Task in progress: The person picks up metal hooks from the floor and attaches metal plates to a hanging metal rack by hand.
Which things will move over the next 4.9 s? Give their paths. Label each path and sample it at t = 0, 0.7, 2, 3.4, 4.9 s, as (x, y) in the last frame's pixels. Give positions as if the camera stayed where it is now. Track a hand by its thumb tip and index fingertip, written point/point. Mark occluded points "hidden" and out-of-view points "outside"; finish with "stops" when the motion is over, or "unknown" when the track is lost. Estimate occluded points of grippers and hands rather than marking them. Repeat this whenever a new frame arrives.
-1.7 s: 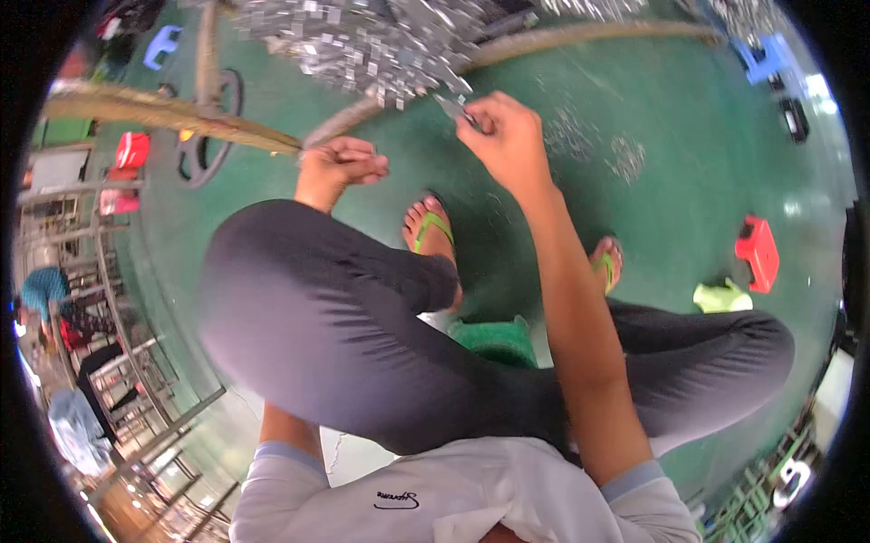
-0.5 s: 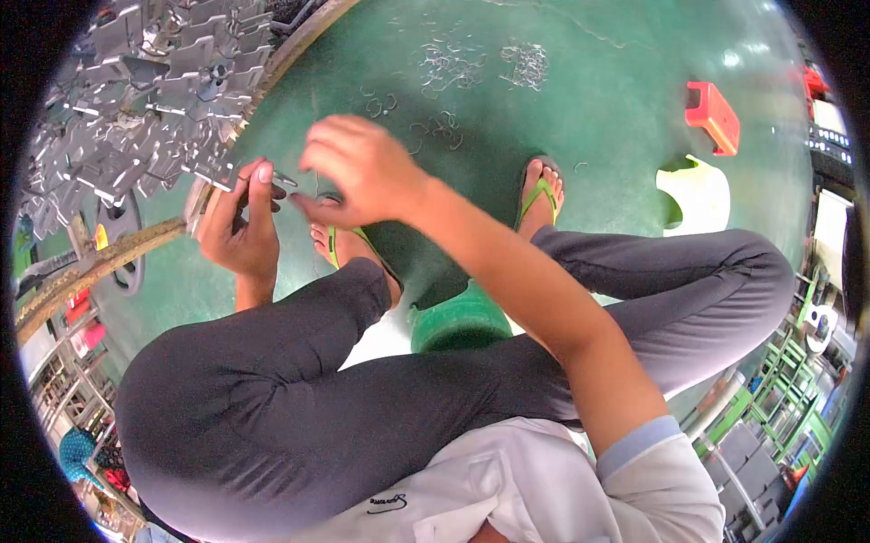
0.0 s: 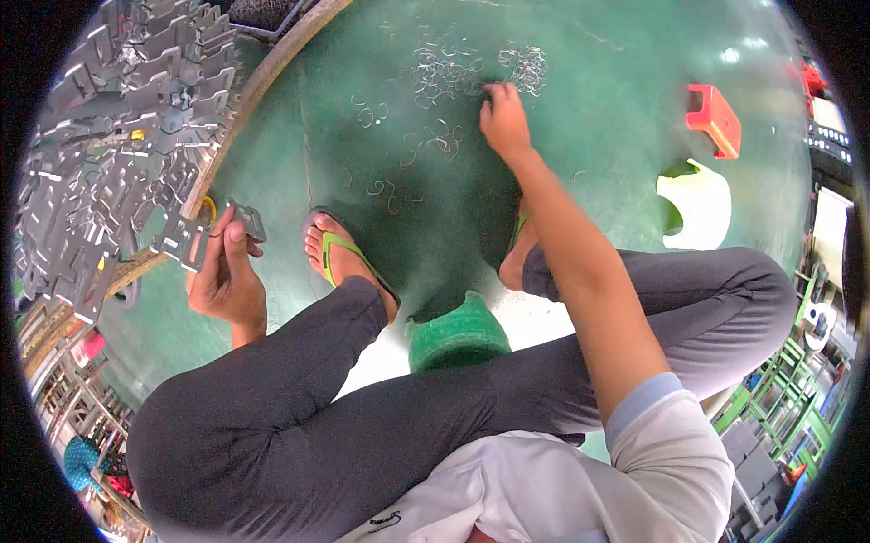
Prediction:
gray metal plate: (246, 221) (238, 229) (202, 244) (147, 236) (238, 278)
small wire hook: hidden (491, 95) (198, 181) hidden hidden
left hand: (231, 222)/(226, 207) (219, 232)/(220, 220) (226, 227)/(220, 213) (121, 255)/(112, 228) unknown
right hand: (484, 103)/(485, 86) (495, 99)/(497, 95) (222, 191)/(209, 166) (166, 240)/(157, 230) (246, 275)/(253, 283)

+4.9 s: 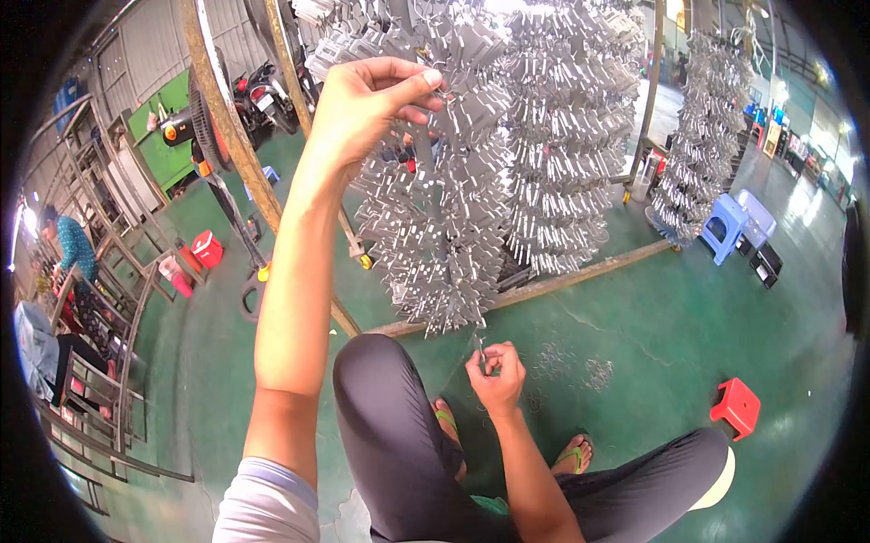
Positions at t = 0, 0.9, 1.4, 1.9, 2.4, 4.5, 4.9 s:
hanging rack of metal plates: (428, 170) (421, 177) (435, 189) (427, 191) (426, 188) (429, 263) (439, 279)
gray metal plate: (480, 352) (449, 129) (461, 114) (460, 122) hidden hidden hidden
left hand: (437, 77)/(435, 81) (414, 85)/(419, 82) (438, 81)/(432, 78) (445, 83)/(438, 81) (443, 79)/(432, 75) (410, 120)/(406, 113) (332, 239)/(329, 230)
right hand: (478, 355)/(488, 354) (446, 148)/(454, 142) (483, 127)/(492, 122) (473, 141)/(491, 132) (444, 31)/(476, 48) (461, 327)/(471, 315) (464, 336)/(468, 331)

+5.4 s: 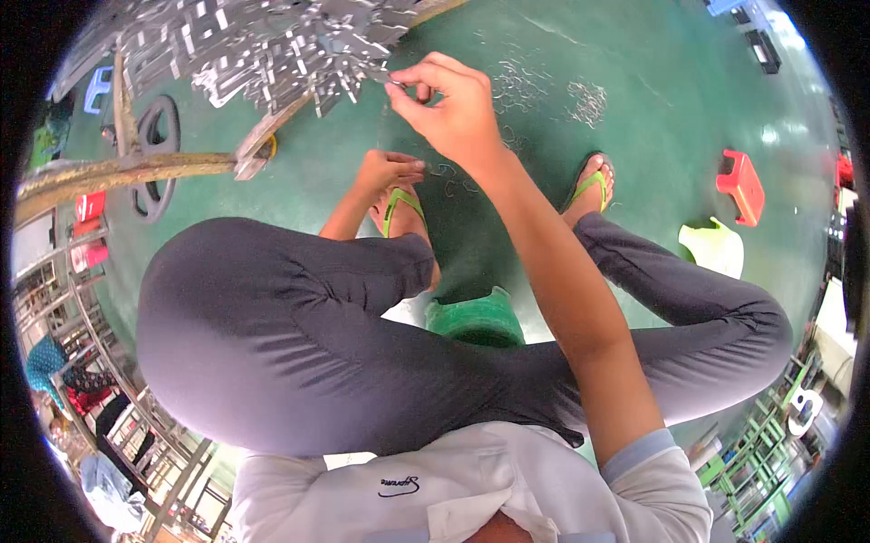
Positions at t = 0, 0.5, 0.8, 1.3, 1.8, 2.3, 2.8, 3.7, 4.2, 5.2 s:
hanging rack of metal plates: (265, 48) (265, 48) (265, 48) (265, 48) (265, 48) (265, 48) (265, 48) (265, 48) (265, 48) (316, 16)
gray metal plate: (387, 79) (345, 114) (353, 124) (347, 124) (346, 125) (332, 119) (324, 128) (363, 134) (357, 121) (395, 86)
small wire hook: hidden hidden hidden hidden (514, 108) (511, 95) (347, 115) (357, 137) hidden hidden
left hand: (416, 160)/(415, 161) (329, 129)/(325, 123) (345, 125)/(341, 112) (334, 128)/(326, 111) (330, 130)/(326, 113) (325, 130)/(314, 115) (315, 138)/(304, 125) (354, 155)/(351, 141) (363, 142)/(357, 129) (357, 93)/(374, 93)
right hand: (394, 92)/(398, 77) (364, 131)/(373, 122) (366, 144)/(378, 124) (529, 117)/(533, 112) (517, 111)/(531, 110) (514, 99)/(521, 91) (359, 132)/(357, 117) (364, 143)/(366, 131) (351, 129)/(362, 120) (390, 100)/(407, 103)

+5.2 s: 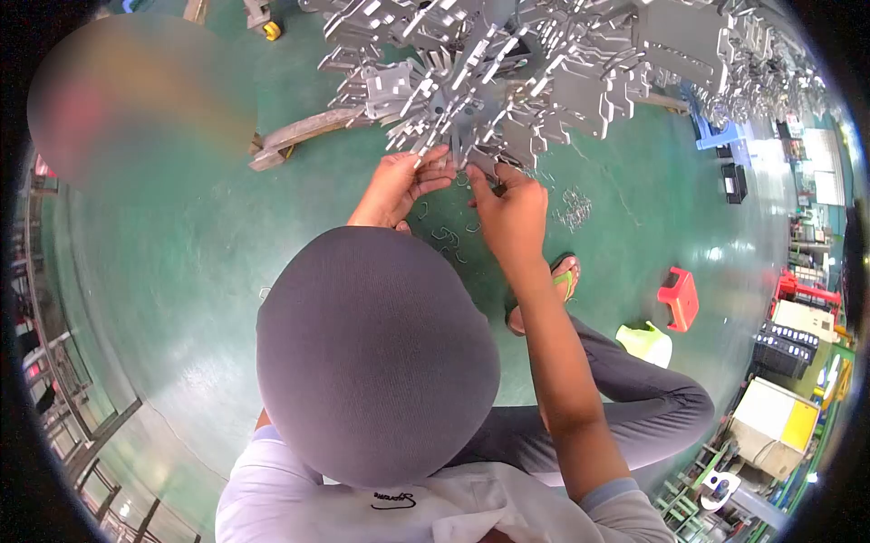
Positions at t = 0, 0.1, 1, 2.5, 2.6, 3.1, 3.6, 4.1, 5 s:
hanging rack of metal plates: (476, 75) (475, 81) (457, 82) outside outside (429, 70) stops
gray metal plate: hidden hidden hidden hidden (481, 136) (453, 166) (435, 180) (424, 172) (414, 173)
left hand: (435, 148)/(444, 153) (436, 152)/(445, 153) (442, 152)/(444, 154) (422, 120)/(440, 119) (429, 118)/(444, 117) (451, 187)/(443, 178) (434, 174)/(434, 155) (419, 166)/(416, 160) (407, 163)/(407, 155)
right hand: (475, 173)/(484, 180) (482, 176)/(488, 176) (475, 169)/(482, 178) (493, 156)/(515, 134) (475, 148)/(491, 138) (450, 166)/(460, 165) (505, 192)/(519, 186) (584, 234)/(583, 230) (564, 228)/(573, 230)

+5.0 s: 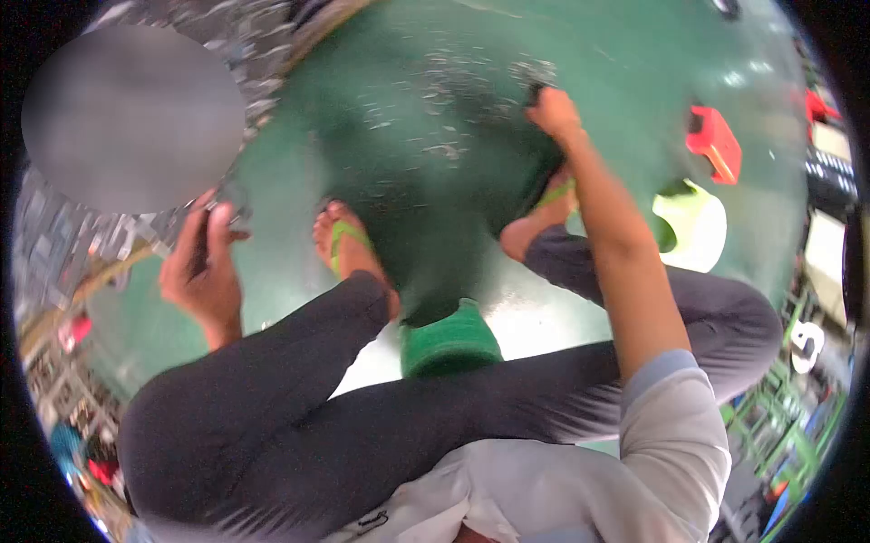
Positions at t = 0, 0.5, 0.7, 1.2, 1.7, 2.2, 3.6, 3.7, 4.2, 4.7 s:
hanging rack of metal plates: (88, 231) (88, 231) (88, 231) (88, 231) (88, 231) (88, 231) (133, 168) (118, 167) (110, 147) (128, 146)
gray metal plate: (231, 210) (230, 216) (227, 219) (246, 208) (272, 200) (231, 168) (272, 151) (264, 156) (262, 147) (272, 142)
small wire hook: (531, 103) (266, 184) (244, 200) (258, 209) (265, 205) hidden hidden hidden hidden hidden
left hand: (215, 211)/(214, 200) (224, 222)/(209, 206) (223, 226)/(209, 209) (240, 226)/(229, 212) (279, 210)/(271, 197) (198, 173)/(209, 159) (261, 155)/(273, 148) (254, 156)/(270, 151) (246, 162)/(259, 151) (245, 166)/(257, 151)
right hand: (530, 110)/(544, 107) (287, 198)/(272, 183) (268, 216)/(252, 200) (272, 214)/(262, 200) (263, 221)/(269, 203) (231, 182)/(249, 173) (265, 168)/(298, 161) (264, 173)/(295, 166) (275, 149)/(284, 137) (284, 150)/(293, 139)

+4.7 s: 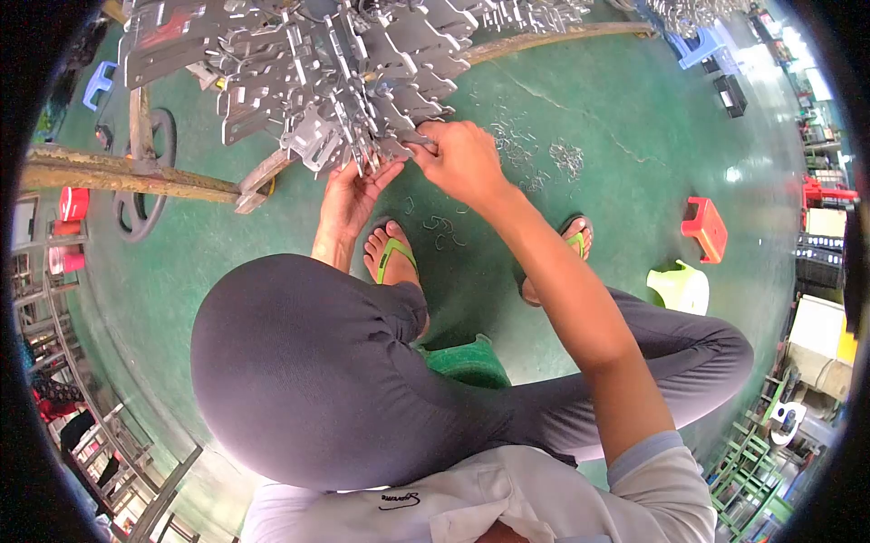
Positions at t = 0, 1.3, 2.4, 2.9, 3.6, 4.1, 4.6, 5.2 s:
hanging rack of metal plates: (333, 75) (305, 14) outside hidden hidden hidden hidden hidden
left hand: (358, 155)/(370, 148) (355, 144)/(367, 144) (355, 135)/(372, 139) (339, 156)/(352, 162) (334, 204)/(332, 182) (310, 174)/(329, 172) (321, 165)/(342, 165) (305, 173)/(327, 173)
right hand: (415, 151)/(420, 146) (415, 141)/(438, 69) (442, 26)/outside unknown

